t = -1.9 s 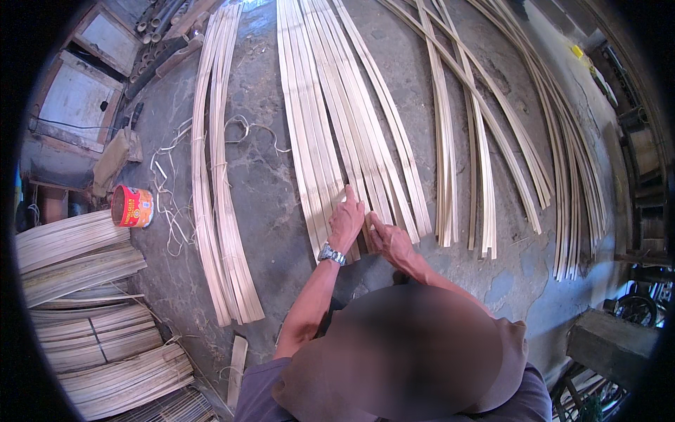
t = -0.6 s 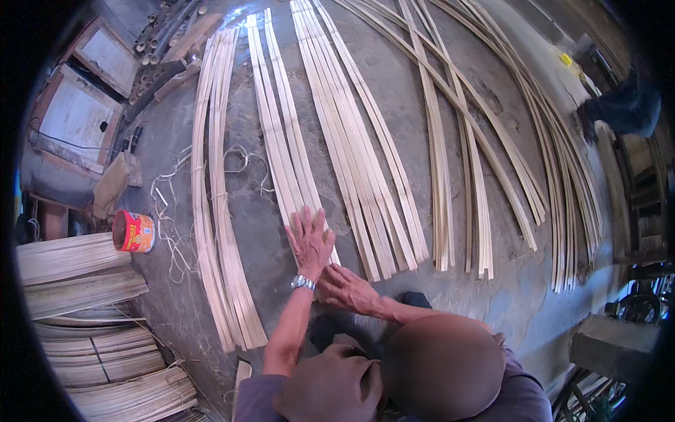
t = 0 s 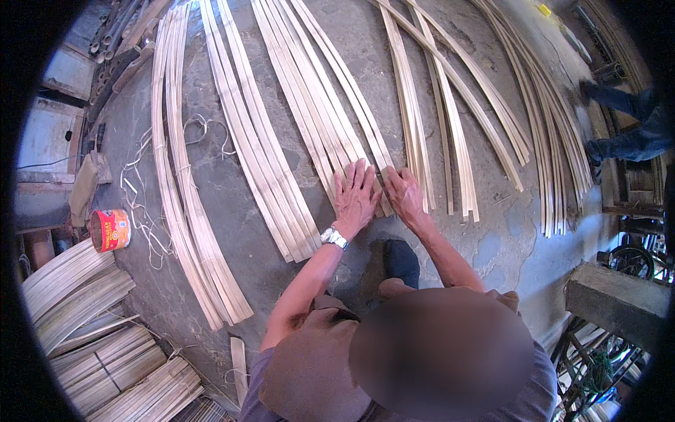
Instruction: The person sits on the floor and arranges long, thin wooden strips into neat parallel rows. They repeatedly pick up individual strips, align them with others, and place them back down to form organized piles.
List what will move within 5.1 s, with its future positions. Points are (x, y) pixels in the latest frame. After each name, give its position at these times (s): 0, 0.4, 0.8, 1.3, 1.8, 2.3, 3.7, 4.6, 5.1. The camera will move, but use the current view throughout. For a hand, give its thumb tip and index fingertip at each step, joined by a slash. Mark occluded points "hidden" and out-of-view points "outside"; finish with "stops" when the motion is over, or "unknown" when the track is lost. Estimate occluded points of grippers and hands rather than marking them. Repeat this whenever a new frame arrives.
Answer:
narrow pale wooden strip: hidden hidden hidden hidden (323, 94) (269, 107) (277, 108) (266, 111) (265, 111)
long pale wooden strip: (359, 103) (354, 95) (351, 83) (343, 75) (342, 77) (339, 83) (348, 82) (290, 104) (283, 110)
wide bunch of pale wooden strips: (319, 114) (317, 105) (312, 94) (302, 95) stops
left hand: (379, 192)/(372, 165) (379, 192)/(364, 164) (377, 190)/(364, 165) (376, 191)/(365, 167) (363, 175)/(348, 158) (306, 173)/(292, 162) (304, 169)/(297, 165) (293, 168)/(286, 164) (306, 168)/(295, 165)
right hand: (388, 182)/(390, 171) (387, 185)/(389, 173) (388, 182)/(393, 162) (392, 178)/(398, 154) (386, 178)/(387, 166) (318, 217)/(314, 197) (388, 168)/(392, 151) (321, 195)/(324, 172) (322, 204)/(324, 182)

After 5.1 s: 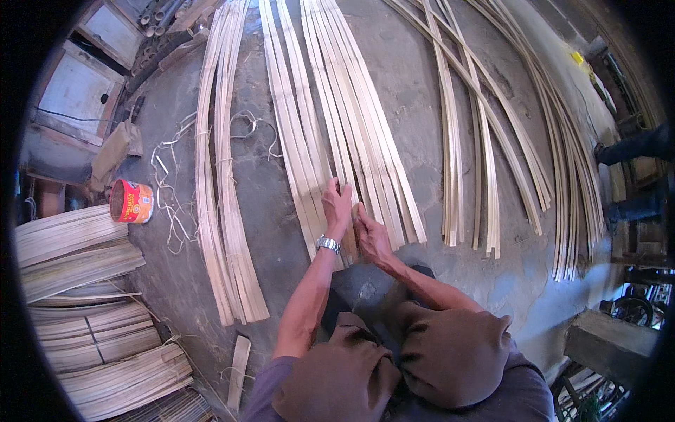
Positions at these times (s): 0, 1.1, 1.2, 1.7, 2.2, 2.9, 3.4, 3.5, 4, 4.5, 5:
narrow pale wooden strip: (320, 122) (339, 147) (338, 148) (344, 148) (340, 147) (339, 146) (352, 140) stops
long pale wooden strip: (335, 124) (346, 143) (346, 143) (346, 143) (346, 143) hidden hidden hidden hidden hidden hidden
long pale wooden strip: (383, 116) (383, 116) (383, 116) (383, 116) (383, 116) (383, 116) (391, 142) (391, 141) (397, 142) (403, 130) (396, 126)
wide bunch of pale wooden strips: (362, 120) (372, 147) (372, 147) (376, 148) (376, 149) (376, 150) (377, 145) (377, 144) (379, 147) (374, 125) (374, 125)
left hand: (349, 184)/(337, 180) (350, 181)/(341, 179) (350, 181)/(341, 178) (350, 181)/(339, 177) (347, 180)/(339, 175) (344, 183)/(338, 178) (390, 199)/(385, 178) (397, 206)/(394, 184) (397, 210)/(395, 185) (399, 211)/(399, 187) (403, 210)/(403, 186)
right hand: (358, 222)/(363, 201) (377, 229)/(377, 213) (375, 232)/(375, 215) (375, 242)/(375, 220) (365, 243)/(364, 221) (365, 233)/(373, 213) (406, 216)/(411, 200) (407, 215)/(412, 198) (406, 217)/(410, 200) (427, 206)/(433, 191) (420, 212)/(422, 194)

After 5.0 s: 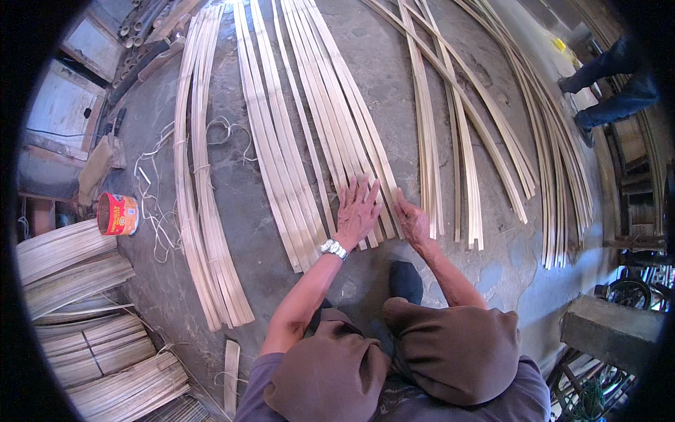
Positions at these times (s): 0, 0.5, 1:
long pale wooden strip: (368, 121) (378, 110) (369, 104)
left hand: (379, 205)/(377, 182) (368, 199)/(360, 177) (325, 187)/(312, 175)

